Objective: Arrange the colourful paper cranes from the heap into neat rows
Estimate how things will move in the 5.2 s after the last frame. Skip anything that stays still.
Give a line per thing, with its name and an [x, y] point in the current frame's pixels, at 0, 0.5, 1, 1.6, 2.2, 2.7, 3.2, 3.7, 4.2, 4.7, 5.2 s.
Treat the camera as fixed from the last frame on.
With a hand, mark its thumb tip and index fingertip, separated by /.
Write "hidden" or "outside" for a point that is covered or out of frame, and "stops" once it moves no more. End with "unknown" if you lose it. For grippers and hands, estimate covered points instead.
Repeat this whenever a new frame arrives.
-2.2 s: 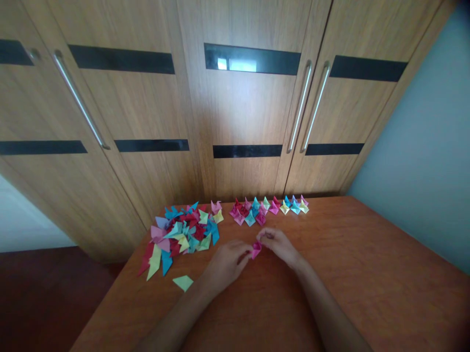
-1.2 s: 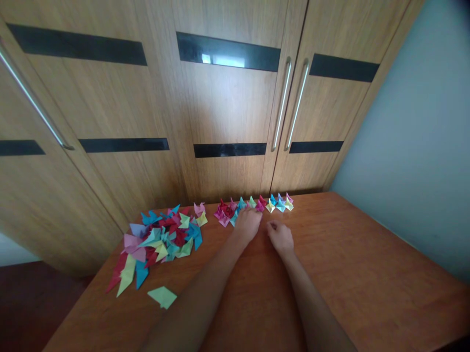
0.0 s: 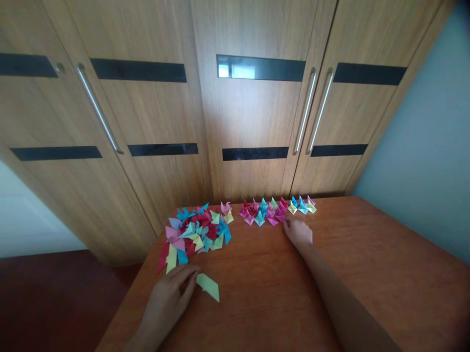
light blue paper crane: hidden hidden hidden [191, 224] [239, 234] [251, 231] [293, 220] [290, 216] stops
left hand: [195, 276]/[200, 272] [171, 253]/[165, 240] [182, 249]/[180, 234] [192, 228]/[191, 225] [233, 234]/[235, 243] [238, 242]/[243, 255] [245, 252]/[249, 264] [244, 251]/[246, 263] [241, 249]/[245, 259] [203, 254]/[209, 253] [202, 276]/[209, 270]
right hand: [285, 221]/[287, 223] [283, 232]/[284, 236] [283, 232]/[284, 236] [283, 232]/[284, 236] [258, 243]/[255, 231] [264, 237]/[260, 236] [297, 223]/[299, 224] [293, 220]/[296, 218] [293, 224]/[296, 227] [287, 232]/[288, 236] [286, 233]/[286, 237]

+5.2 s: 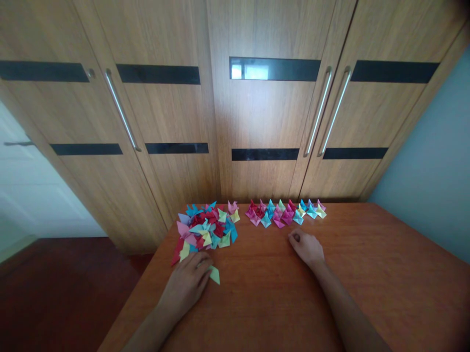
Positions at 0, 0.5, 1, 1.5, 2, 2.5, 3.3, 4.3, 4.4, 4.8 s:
yellow paper crane: [206, 238] [207, 237] [223, 233] [254, 248] [250, 244] [252, 243] [311, 221] [309, 218] stops
left hand: [207, 270]/[214, 265] [206, 247]/[207, 243] [218, 232]/[217, 232] [248, 240]/[246, 248] [244, 240]/[242, 248] [244, 240]/[244, 253] [260, 258]/[261, 274] [261, 262]/[263, 272] [260, 262]/[263, 267] [221, 232]/[223, 227]
right hand: [292, 236]/[292, 240] [291, 236]/[291, 239] [291, 236]/[291, 239] [273, 241]/[271, 241] [263, 249]/[259, 248] [265, 246]/[259, 245] [314, 226]/[318, 228] [302, 232]/[303, 234] [295, 235]/[295, 238] [291, 238]/[290, 241]

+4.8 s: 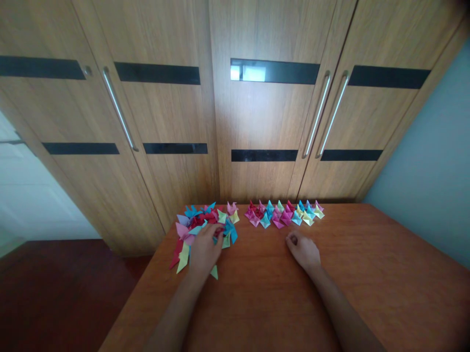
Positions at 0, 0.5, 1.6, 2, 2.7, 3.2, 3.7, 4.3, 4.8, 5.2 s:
red paper crane: [203, 245] [203, 245] [203, 243] [227, 243] [262, 251] [296, 230] [322, 223] [321, 222] stops
left hand: [221, 233]/[224, 228] [201, 235]/[201, 233] [198, 237]/[204, 234] [222, 235]/[228, 230] [254, 262]/[252, 268] [254, 263]/[258, 264] [253, 260]/[257, 266] [253, 260]/[257, 266] [254, 261]/[257, 266] [228, 241]/[233, 239]
right hand: [290, 239]/[289, 241] [290, 240]/[290, 242] [291, 240]/[290, 242] [290, 240]/[288, 243] [273, 255]/[264, 243] [302, 229]/[299, 228] [326, 228]/[330, 230] [320, 225]/[324, 227] [307, 232]/[310, 237] [302, 235]/[304, 242]

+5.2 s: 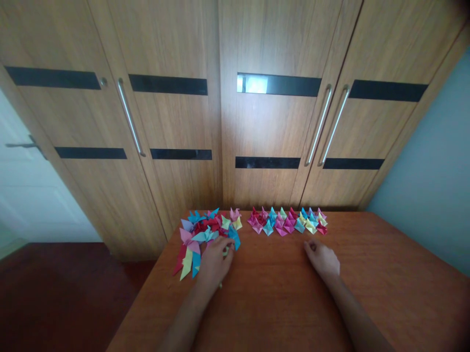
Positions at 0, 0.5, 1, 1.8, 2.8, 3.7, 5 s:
light blue paper crane: [217, 249] [217, 248] [250, 251] [322, 216] [331, 228] stops
left hand: [233, 247]/[237, 245] [214, 254]/[213, 252] [240, 252]/[245, 250] [254, 267]/[260, 268] [255, 268]/[261, 271] [251, 261]/[257, 261] [224, 249]/[228, 245]
right hand: [306, 243]/[308, 250] [306, 242]/[307, 248] [290, 247]/[288, 249] [328, 223]/[327, 226] [334, 232]/[337, 235] [300, 241]/[299, 242] [285, 252]/[283, 255]

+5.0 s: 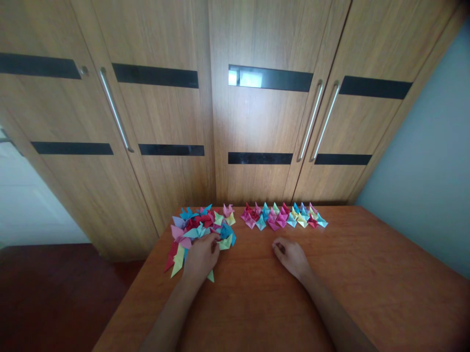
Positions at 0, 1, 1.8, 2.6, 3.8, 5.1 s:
light green paper crane: [224, 243] [316, 216] [323, 226] stops
pale green paper crane: [218, 219] [218, 219] [218, 219] [218, 219] [263, 231] [314, 229]
left hand: [216, 245]/[220, 241] [245, 261]/[251, 260] [244, 261]/[251, 262] [242, 258]/[248, 258] [253, 237]/[256, 233] [263, 254]/[269, 253]
right hand: [276, 246]/[274, 249] [323, 225]/[322, 225] [324, 233]/[328, 234] [289, 238]/[287, 240] [287, 241]/[284, 239] [315, 233]/[319, 235]

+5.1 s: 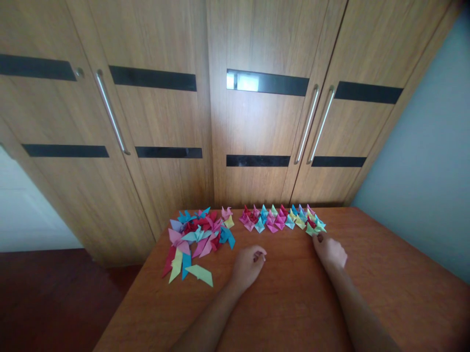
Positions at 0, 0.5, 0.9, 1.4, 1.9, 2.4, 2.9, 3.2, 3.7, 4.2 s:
crimson paper crane: [216, 226] [216, 226] [216, 226] [217, 230] [214, 235] [266, 247] [274, 261] [273, 262] [296, 232] [299, 231]
left hand: [262, 258]/[268, 257] [262, 258]/[267, 257] [244, 246]/[250, 242] [218, 241]/[216, 236] [208, 241]/[210, 239] [254, 251]/[258, 249] [264, 265]/[269, 263] [264, 264]/[270, 262] [266, 264]/[269, 258] [269, 267]/[272, 269]
right hand: [313, 235]/[317, 237] [316, 235]/[319, 237] [294, 239]/[291, 240] [281, 248]/[280, 253] [283, 247]/[280, 251] [283, 245]/[280, 249] [281, 252]/[278, 253] [281, 260]/[280, 260] [299, 235]/[297, 238] [302, 236]/[305, 240]

